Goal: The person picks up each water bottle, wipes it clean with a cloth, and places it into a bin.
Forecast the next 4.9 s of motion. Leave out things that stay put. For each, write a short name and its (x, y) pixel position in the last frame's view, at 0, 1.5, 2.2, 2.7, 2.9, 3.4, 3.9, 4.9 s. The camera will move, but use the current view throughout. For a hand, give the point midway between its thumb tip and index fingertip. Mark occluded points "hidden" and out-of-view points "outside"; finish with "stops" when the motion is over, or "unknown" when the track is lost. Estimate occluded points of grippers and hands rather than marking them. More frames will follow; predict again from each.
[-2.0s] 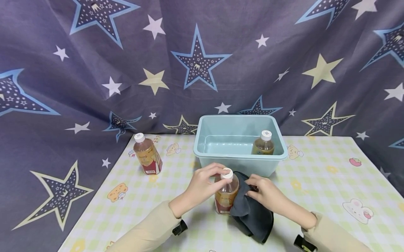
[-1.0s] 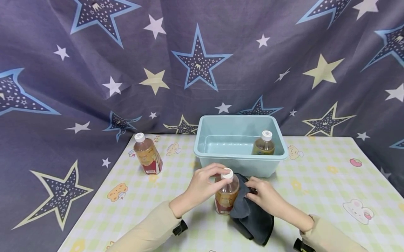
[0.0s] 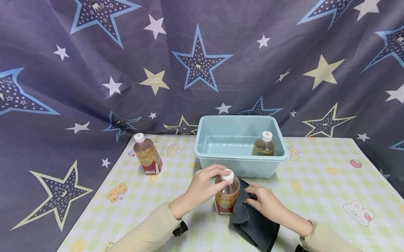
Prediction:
dark gray cloth: (254, 219) (255, 219) (259, 224) (264, 220) (265, 220) (265, 221) (262, 220) (252, 206)
right hand: (238, 196) (238, 197) (241, 200) (251, 197) (251, 197) (251, 197) (250, 197) (243, 185)

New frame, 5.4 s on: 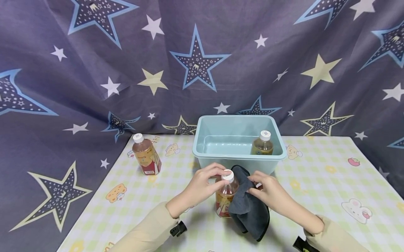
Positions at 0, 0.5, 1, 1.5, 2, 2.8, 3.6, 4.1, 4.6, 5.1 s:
dark gray cloth: (249, 205) (248, 206) (246, 210) (251, 214) (257, 223) (253, 212) (253, 212) (257, 222) (258, 225) (255, 220)
right hand: (241, 185) (241, 186) (241, 189) (239, 192) (239, 199) (239, 190) (239, 190) (239, 198) (238, 200) (239, 196)

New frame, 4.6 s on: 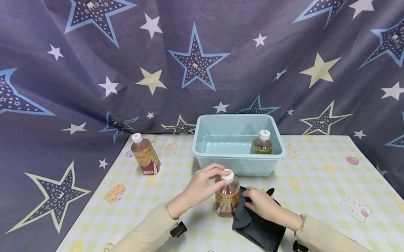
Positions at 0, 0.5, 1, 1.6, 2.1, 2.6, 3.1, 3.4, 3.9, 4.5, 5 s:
dark gray cloth: (258, 225) (255, 219) (250, 208) (251, 213) (256, 222) (257, 225) (259, 223) stops
right hand: (238, 199) (239, 196) (239, 187) (238, 192) (238, 198) (238, 202) (242, 199) (246, 197) stops

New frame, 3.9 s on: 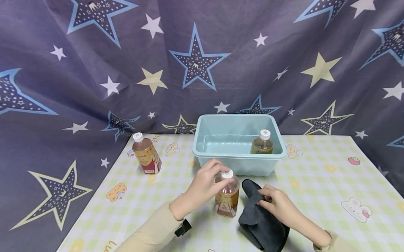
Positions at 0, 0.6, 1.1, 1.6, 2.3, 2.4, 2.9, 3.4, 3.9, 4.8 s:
dark gray cloth: (263, 220) (262, 220) (260, 219) (253, 211) (249, 205) (248, 205) (247, 206) (251, 215) (255, 225) (249, 211)
right hand: (250, 196) (250, 197) (248, 196) (245, 188) (240, 183) (239, 183) (240, 187) (239, 194) (238, 204) (239, 189)

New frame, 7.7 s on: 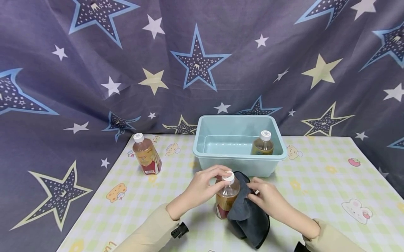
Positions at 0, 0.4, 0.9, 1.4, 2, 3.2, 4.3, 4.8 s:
dark gray cloth: (249, 212) (254, 220) (256, 228) (256, 227) (263, 221) (265, 219) (259, 212) (256, 206)
right hand: (239, 192) (239, 199) (238, 207) (241, 205) (253, 197) (256, 196) (252, 190) (248, 184)

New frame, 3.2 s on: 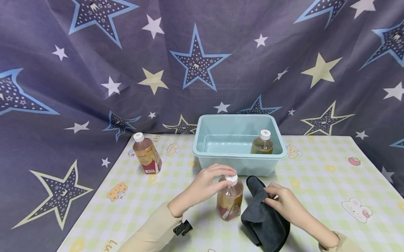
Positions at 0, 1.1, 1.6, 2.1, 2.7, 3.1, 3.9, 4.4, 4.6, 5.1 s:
dark gray cloth: (264, 218) (258, 211) (255, 205) (255, 210) (260, 221) (260, 224) (256, 208) (256, 210) (257, 213) (261, 224)
right hand: (255, 195) (252, 189) (247, 184) (245, 190) (243, 198) (242, 200) (245, 186) (244, 189) (243, 192) (241, 201)

